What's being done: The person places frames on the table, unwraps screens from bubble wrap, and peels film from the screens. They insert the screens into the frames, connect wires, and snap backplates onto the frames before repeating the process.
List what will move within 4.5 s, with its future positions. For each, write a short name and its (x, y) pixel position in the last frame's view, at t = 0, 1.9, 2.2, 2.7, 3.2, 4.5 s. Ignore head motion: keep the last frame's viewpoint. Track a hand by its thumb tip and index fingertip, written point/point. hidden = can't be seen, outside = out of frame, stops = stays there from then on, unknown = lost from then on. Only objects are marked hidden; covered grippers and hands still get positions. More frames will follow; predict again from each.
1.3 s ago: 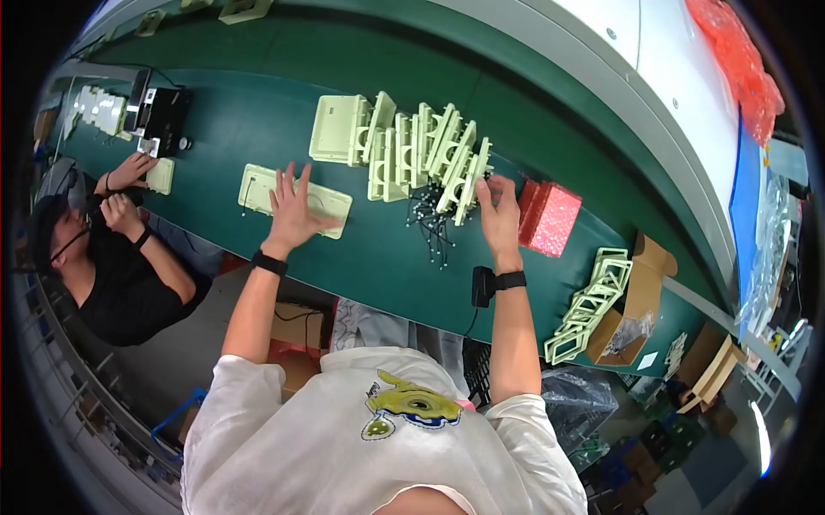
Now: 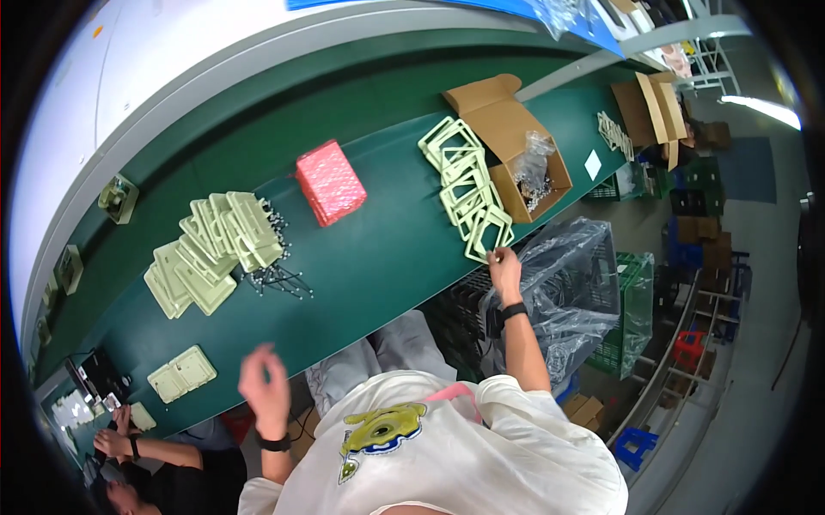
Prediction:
pale green plastic frame: hidden (338, 325) (335, 324) (318, 328) (323, 340) (323, 340)
pale green plastic frame: (489, 236) (345, 339) (348, 357) (375, 303) stops
bundle of red bubble wrap sleeves: (333, 179) (333, 179) (333, 179) (333, 179) (332, 158) (335, 321)
left hand: (272, 358)/(266, 347) (335, 354)/(312, 335) (326, 347)/(302, 311) (311, 350)/(294, 316) (312, 284)/(307, 260) (336, 316)/(321, 284)
right hand: (486, 251)/(494, 249) (366, 326)/(358, 330) (368, 323)/(361, 325) (371, 277)/(367, 264) (316, 181)/(348, 138) (365, 312)/(362, 315)

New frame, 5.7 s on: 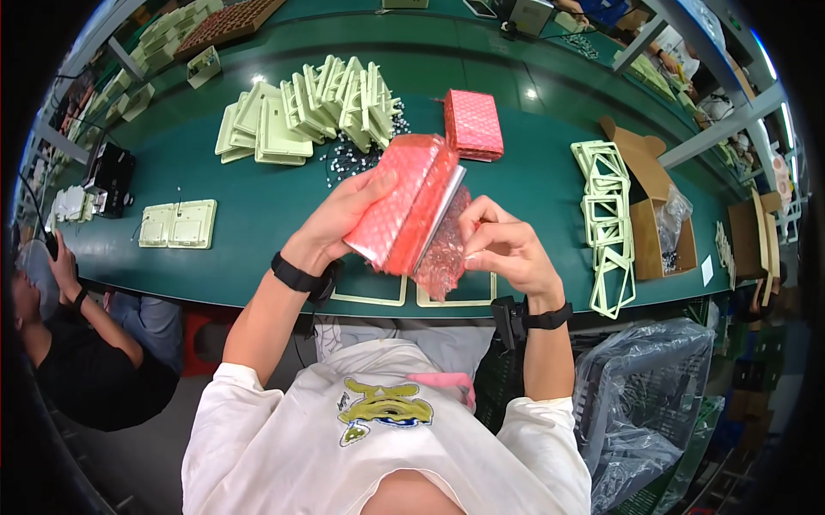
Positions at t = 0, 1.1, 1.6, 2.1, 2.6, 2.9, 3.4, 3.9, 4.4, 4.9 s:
bundle of red bubble wrap sleeves: (406, 206) (459, 95) (442, 110) (469, 130) (476, 128) stops
white-backed screen panel: (441, 216) (473, 62) (466, 113) (533, 120) (495, 174) (435, 210) (433, 216) (430, 211) (454, 214) (451, 219)
white-backed screen panel: hidden hidden hidden hidden (501, 174) (440, 211) (440, 214) (447, 211) (458, 215) (470, 218)
left hand: (397, 174)/(419, 175) (458, 61)/(484, 76) (449, 89)/(454, 93) (472, 116)/(464, 116) (498, 145)/(498, 111) (438, 196)/(432, 146) (436, 193)/(424, 154) (445, 186)/(418, 151) (460, 213)/(429, 162) (468, 246)/(438, 182)
right hand: (466, 260)/(469, 259) (462, 73)/(478, 89) (468, 91)/(474, 94) (552, 110)/(550, 115) (507, 150)/(493, 136) (435, 221)/(436, 173) (431, 226)/(426, 193) (441, 213)/(438, 192) (472, 202)/(450, 178) (465, 210)/(449, 187)

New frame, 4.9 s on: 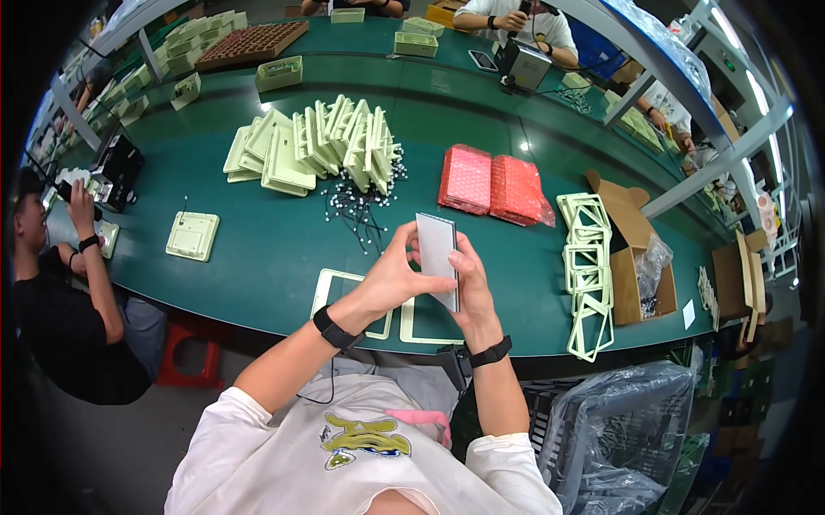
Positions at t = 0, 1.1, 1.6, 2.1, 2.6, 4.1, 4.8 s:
white-backed screen panel: (437, 261) (380, 255) (375, 348) (376, 345) (373, 346) (369, 340) (363, 314)
white-backed screen panel: (455, 261) (479, 259) (439, 312) stops
left hand: (451, 287)/(428, 226) (383, 247)/(399, 210) (365, 382)/(408, 324) (365, 382)/(409, 325) (360, 383)/(408, 329) (359, 369)/(408, 318) (336, 341)/(359, 261)
right hand: (450, 253)/(438, 231) (466, 273)/(476, 220) (437, 343)/(425, 302) (437, 346)/(422, 307) (432, 347)/(421, 305) (431, 355)/(443, 309) (386, 347)/(378, 308)

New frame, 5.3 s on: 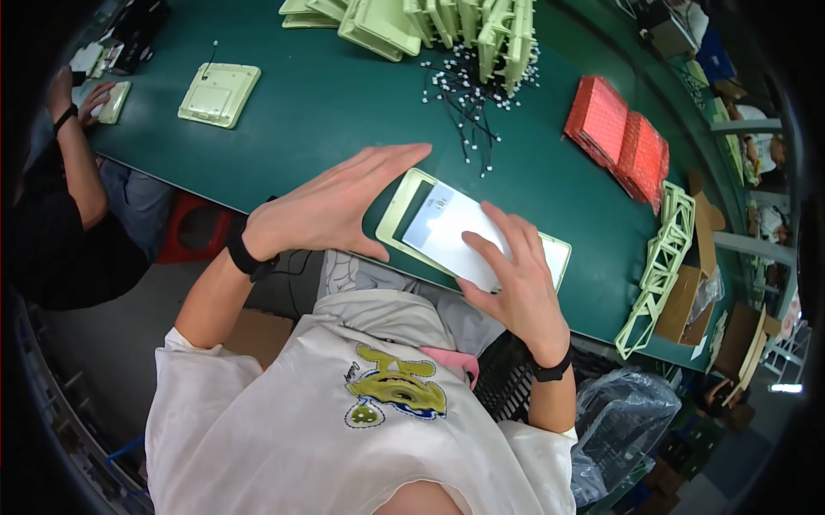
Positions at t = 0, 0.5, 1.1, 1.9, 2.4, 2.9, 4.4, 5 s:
white-backed screen panel: (458, 236) (434, 227) stops
short black wire with white plugs: hidden hidden hidden hidden (464, 128) (426, 142) (353, 168) (382, 201)
short black wire with white plugs: hidden hidden hidden (482, 151) (538, 165) (528, 252) (531, 252) (525, 256)
left hand: (382, 244)/(433, 148) (381, 243)/(431, 162) (379, 248)/(414, 203) (472, 177)/(460, 165) (460, 167)/(448, 161) (412, 164)/(415, 163) (389, 183)/(392, 182) (400, 194)/(400, 186)
right hand: (466, 283)/(466, 237) (455, 272)/(444, 226) (444, 264)/(435, 223) (481, 150)/(488, 164) (533, 192)/(534, 199) (517, 247)/(522, 240) stops

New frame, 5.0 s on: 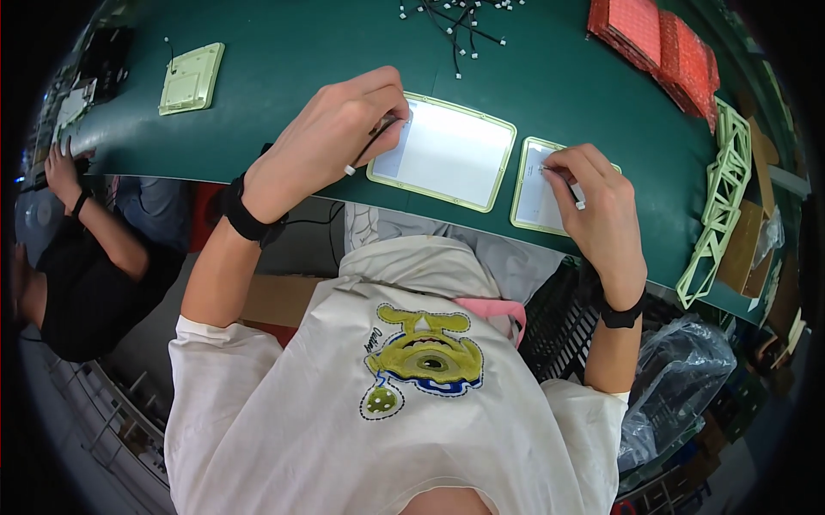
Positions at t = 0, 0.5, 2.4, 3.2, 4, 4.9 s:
short black wire with white plugs: (375, 138) (387, 135) (420, 91) (413, 116) (417, 142) (417, 142)
pale green plastic backplate: hidden hidden (560, 79) (455, 131) (446, 148) (452, 151)
left hand: (395, 125)/(393, 116) (394, 123)/(396, 116) (415, 105)/(432, 103) (382, 110)/(405, 86) (404, 155)/(427, 102) (393, 175)/(436, 97)
right hand: (552, 173)/(555, 164) (560, 178)/(555, 167) (595, 85)/(606, 44) (416, 181)/(398, 127) (473, 202)/(472, 135) (483, 202)/(477, 134)

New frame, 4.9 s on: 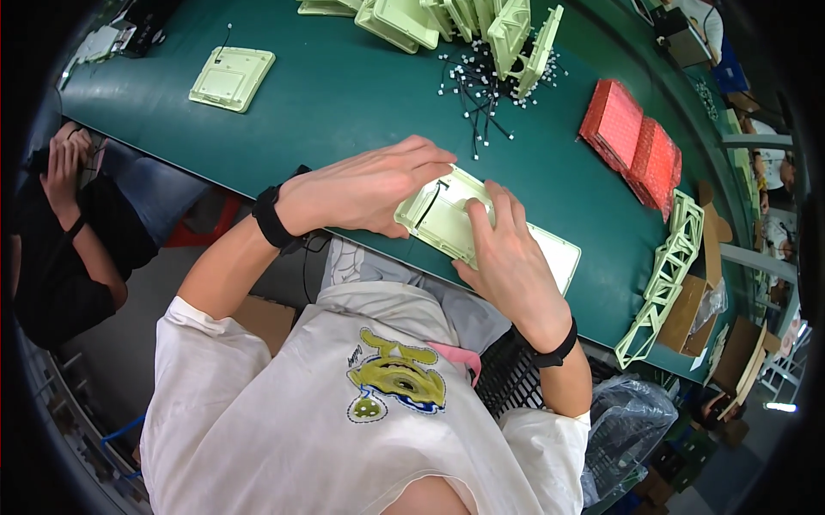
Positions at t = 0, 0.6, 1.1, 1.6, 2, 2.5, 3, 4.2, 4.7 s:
pale green plastic frame: (450, 219) (448, 216) (400, 194) (286, 125) (259, 105) (259, 105) (259, 105) (259, 105) (249, 106)
pale green plastic frame: (545, 260) (545, 260) (545, 260) (545, 260) (545, 260) (545, 260) hidden (525, 269) (359, 151)
short black wire with white plugs: (429, 206) (435, 219) (376, 199) (250, 135) (241, 125) (229, 112) (229, 112) (229, 112) (222, 104)
short black wire with white plugs: (536, 266) (536, 266) (536, 266) (536, 266) (536, 266) (546, 273) hidden (512, 236) (326, 100)
pale green plastic backplate: (450, 216) (446, 214) (398, 190) (287, 123) (260, 103) (260, 103) (260, 103) (260, 103) (249, 104)
pale green plastic backplate: (540, 51) (540, 51) (540, 51) (540, 51) (575, 57) (626, 251) (555, 280) (525, 268) (359, 149)
left hand: (396, 226)/(449, 170) (396, 227)/(452, 170) (363, 219)/(412, 171) (253, 164)/(283, 99) (230, 175)/(275, 90) (529, 265)/(550, 257) (522, 252)/(536, 249) (470, 285)/(504, 229) (278, 128)/(275, 98)
right hand: (465, 262)/(475, 207) (467, 261)/(475, 207) (410, 240)/(419, 178) (536, 99)/(576, 101) (590, 70)/(593, 82) (661, 271)/(654, 253) (598, 269)/(588, 257) (530, 306)/(545, 255) (389, 200)/(393, 137)

